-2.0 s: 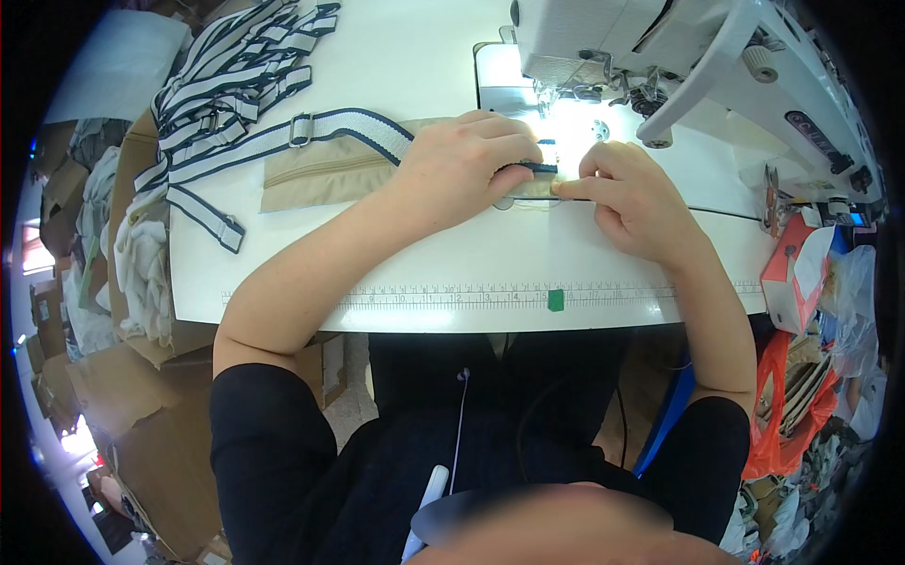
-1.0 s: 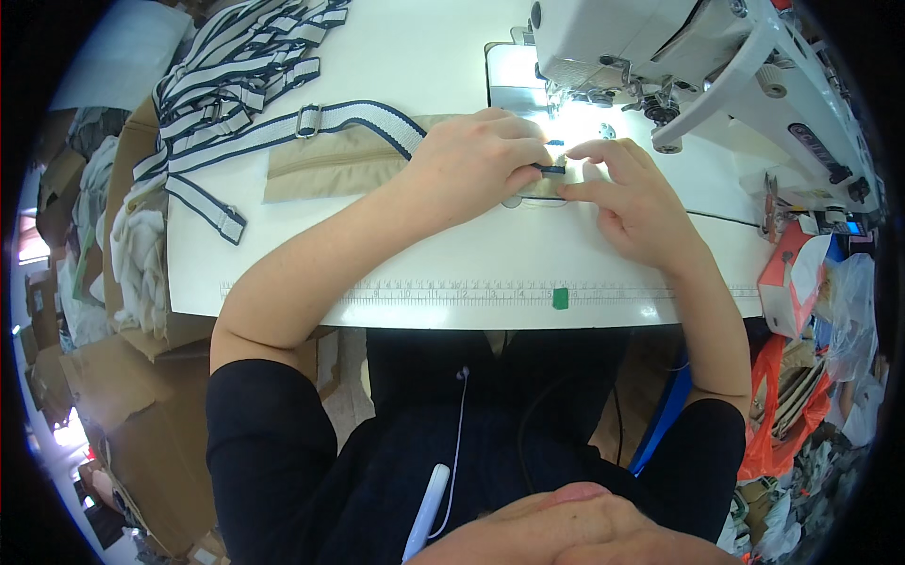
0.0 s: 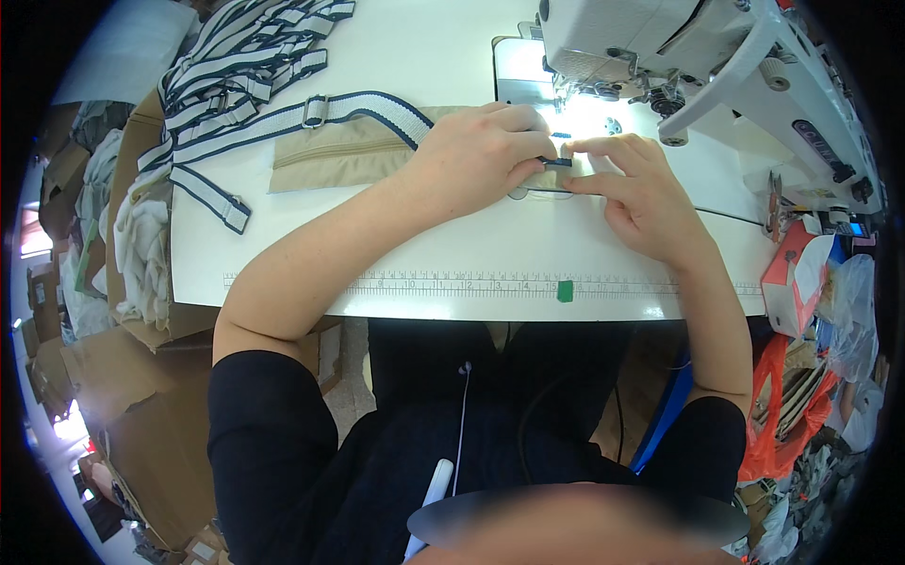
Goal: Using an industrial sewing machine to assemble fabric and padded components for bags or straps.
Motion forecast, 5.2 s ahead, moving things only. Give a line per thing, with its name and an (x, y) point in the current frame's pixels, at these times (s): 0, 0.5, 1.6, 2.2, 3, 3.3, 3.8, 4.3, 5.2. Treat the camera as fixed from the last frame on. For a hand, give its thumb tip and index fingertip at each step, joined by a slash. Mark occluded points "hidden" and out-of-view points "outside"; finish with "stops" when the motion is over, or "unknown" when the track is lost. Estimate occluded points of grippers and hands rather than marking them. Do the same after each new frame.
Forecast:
beige zippered fabric panel: (390, 151) (392, 153) (390, 151) (392, 152) (396, 121) (395, 121) (393, 116) (394, 118) (394, 103)
navy and white striped strap: (296, 119) (295, 120) (296, 118) (294, 120) (299, 103) (301, 103) (298, 102) (299, 105) (298, 97)
left hand: (537, 165)/(542, 155) (537, 170)/(541, 158) (537, 168)/(540, 157) (537, 168)/(540, 158) (540, 128)/(543, 121) (541, 131)/(544, 116) (540, 124)/(544, 113) (541, 123)/(545, 110) (532, 103)/(538, 86)
right hand: (614, 197)/(573, 187) (614, 204)/(574, 192) (619, 200)/(576, 190) (607, 196)/(571, 185) (612, 176)/(574, 151) (612, 174)/(573, 152) (612, 168)/(573, 147) (611, 165)/(574, 148) (608, 147)/(576, 127)

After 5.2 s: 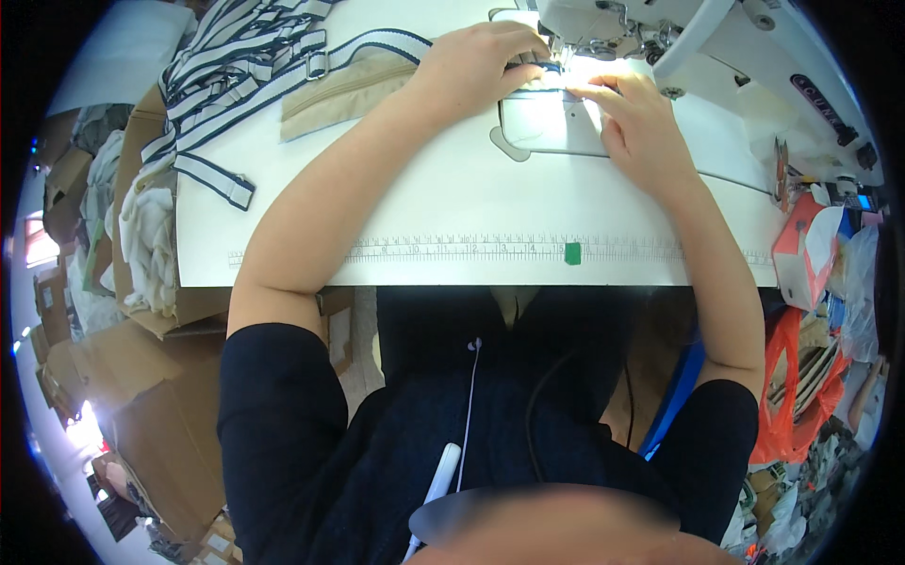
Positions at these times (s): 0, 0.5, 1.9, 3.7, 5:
beige zippered fabric panel: (393, 76) (365, 110) (469, 146) hidden (313, 192)
navy and white striped strap: (297, 75) (294, 79) (408, 127) (290, 149) (809, 220)
left hand: (532, 72)/(536, 55) (504, 116)/(504, 101) (395, 140)/(395, 107) unknown
right hand: (609, 113)/(576, 94) (595, 127)/(578, 115) (606, 122)/(612, 104) (391, 266)/(372, 247) (838, 330)/(831, 227)

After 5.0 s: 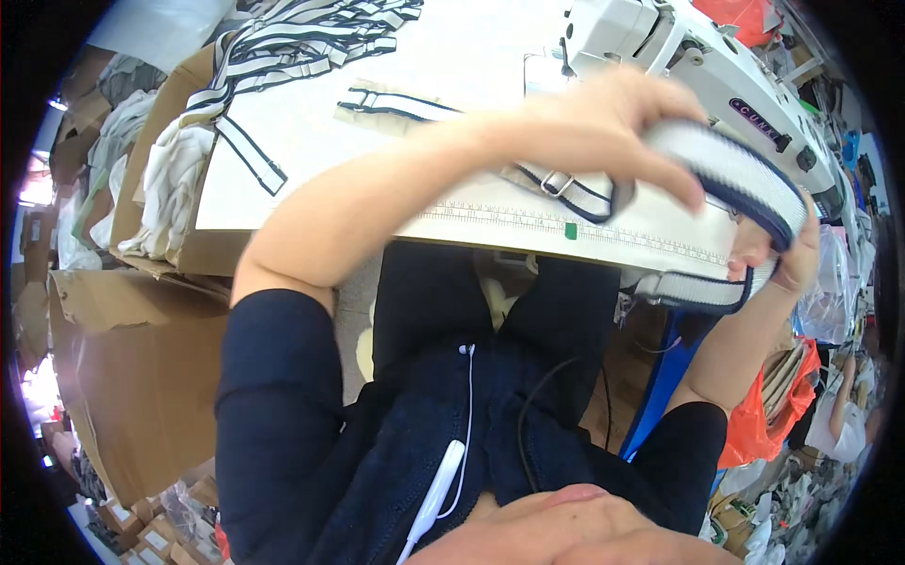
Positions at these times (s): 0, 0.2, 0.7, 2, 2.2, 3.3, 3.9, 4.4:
beige zippered fabric panel: (410, 126) (428, 159) (415, 199) (446, 125) (478, 160) (445, 122) stops
navy and white striped strap: (735, 169) (578, 81) (393, 125) (311, 114) (314, 112) (327, 116) (330, 122) (333, 123)
left hand: (692, 234)/(711, 158) (479, 4)/outside (379, 155)/(410, 102) (558, 130)/(551, 104) (551, 115)/(543, 94) (552, 158)/(551, 140) stops
right hand: (782, 252)/(761, 186) (639, 259)/(608, 220) (484, 227)/(484, 216) (562, 210)/(566, 185) (561, 202)/(563, 176) (593, 175)/(593, 163) (585, 178)/(581, 167) (585, 180)/(579, 169)

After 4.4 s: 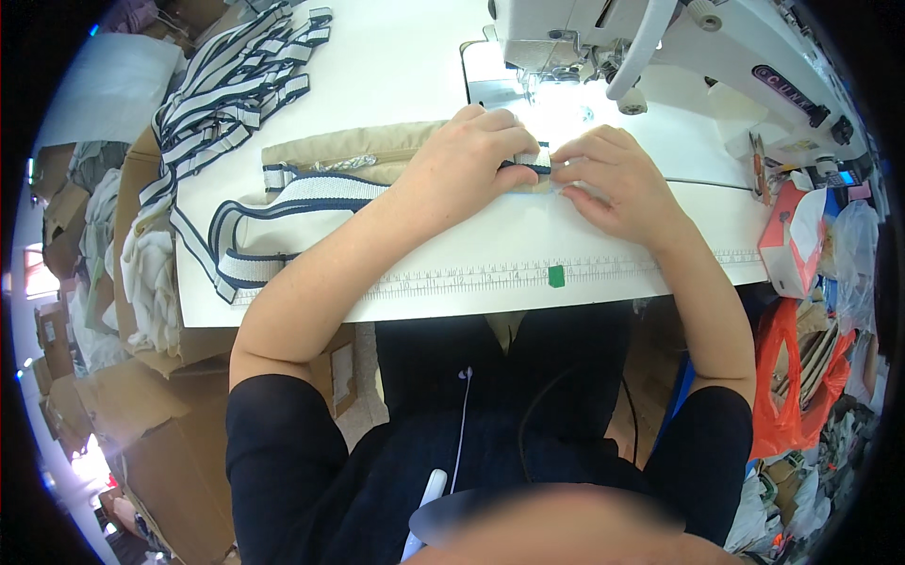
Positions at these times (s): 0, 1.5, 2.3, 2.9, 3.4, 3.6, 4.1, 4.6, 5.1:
beige zippered fabric panel: (400, 147) (391, 141) (391, 140) (391, 139) (393, 135) (391, 139) (391, 137) (391, 125) (397, 132)
left hand: (526, 176)/(527, 153) (521, 153)/(519, 140) (519, 150)/(516, 136) (520, 152)/(521, 142) (519, 151)/(522, 139) (519, 151)/(520, 141) (518, 151)/(519, 141) (519, 139)/(519, 128) (524, 156)/(525, 143)
right hand: (572, 192)/(562, 181) (594, 162)/(551, 149) (599, 170)/(557, 168) (596, 175)/(555, 172) (606, 164)/(572, 160) (602, 160)/(569, 147) (592, 169)/(556, 156) (591, 164)/(554, 147) (594, 165)/(560, 156)

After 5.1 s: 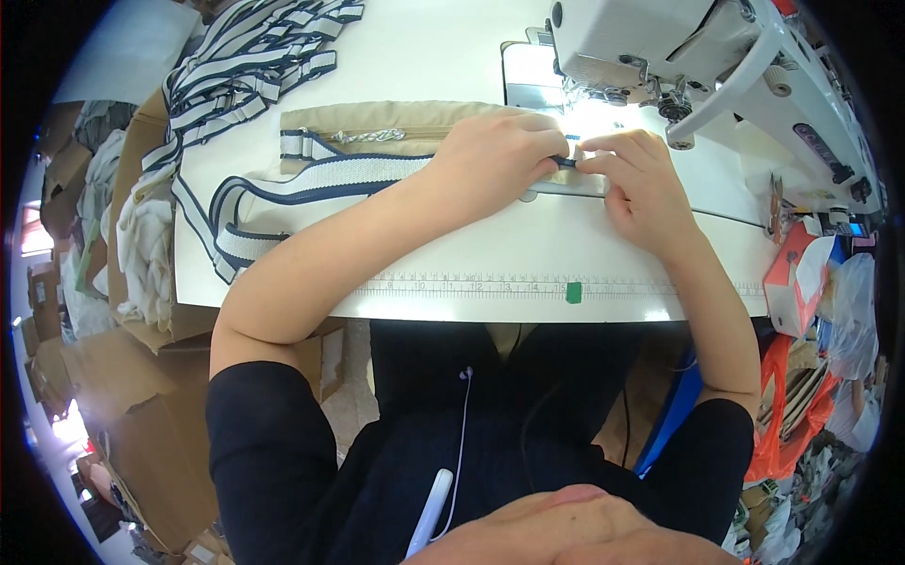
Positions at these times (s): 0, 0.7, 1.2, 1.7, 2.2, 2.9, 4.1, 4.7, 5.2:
beige zippered fabric panel: (424, 124) (421, 115) (425, 104) (422, 106) (418, 83) (422, 88) (441, 113) (458, 124) (464, 158)
navy and white striped strap: (257, 188) (260, 188) (260, 181) (261, 180) (261, 172) (263, 173) (255, 174) (357, 135) (285, 140)
left hand: (552, 166)/(555, 154) (553, 144)/(553, 132) (553, 135)/(553, 121) (550, 137)/(552, 122) (548, 102)/(546, 92) (544, 110)/(545, 94) (475, 188)/(498, 127) (338, 140)/(340, 75) (433, 154)/(441, 105)
right hand: (618, 184)/(588, 171) (616, 174)/(582, 151) (617, 167)/(584, 144) (614, 174)/(580, 152) (614, 160)/(578, 129) (613, 161)/(581, 137) (589, 178)/(606, 162) (595, 174)/(606, 157) (591, 166)/(600, 136)

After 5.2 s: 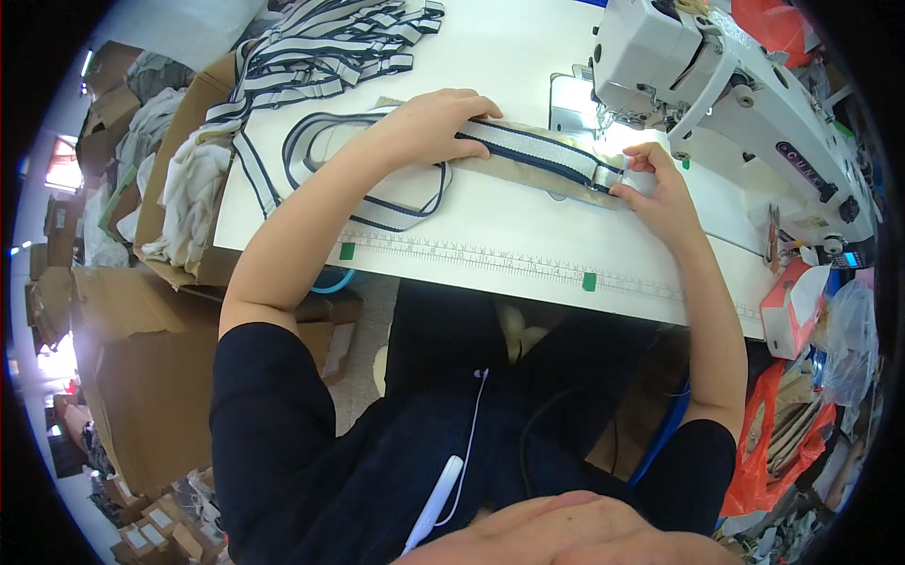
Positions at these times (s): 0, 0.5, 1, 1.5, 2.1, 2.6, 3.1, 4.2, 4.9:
beige zippered fabric panel: (509, 164) (489, 161) (476, 159) (460, 148) (460, 148) (460, 148) (460, 148) (460, 148) (479, 154)
navy and white striped strap: (353, 120) (337, 126) (320, 126) (329, 127) (330, 108) (330, 108) (330, 108) (330, 108) (361, 112)
plain beige fabric panel: hidden hidden hidden hidden hidden (175, 115) (365, 182) (430, 198) (435, 206)
left hand: (485, 154)/(496, 116) (458, 152)/(469, 124) (443, 156)/(459, 124) (301, 173)/(300, 161) (200, 132)/(197, 114) (153, 98)/(157, 92) (463, 214)/(472, 208) (543, 243)/(564, 224) (471, 143)/(468, 123)
right hand: (615, 187)/(625, 162) (609, 195)/(609, 167) (604, 229)/(589, 184) (604, 226)/(589, 184) (607, 222)/(592, 182) (606, 221)/(591, 184) (606, 218)/(589, 181) (601, 240)/(596, 226) (564, 168)/(577, 153)

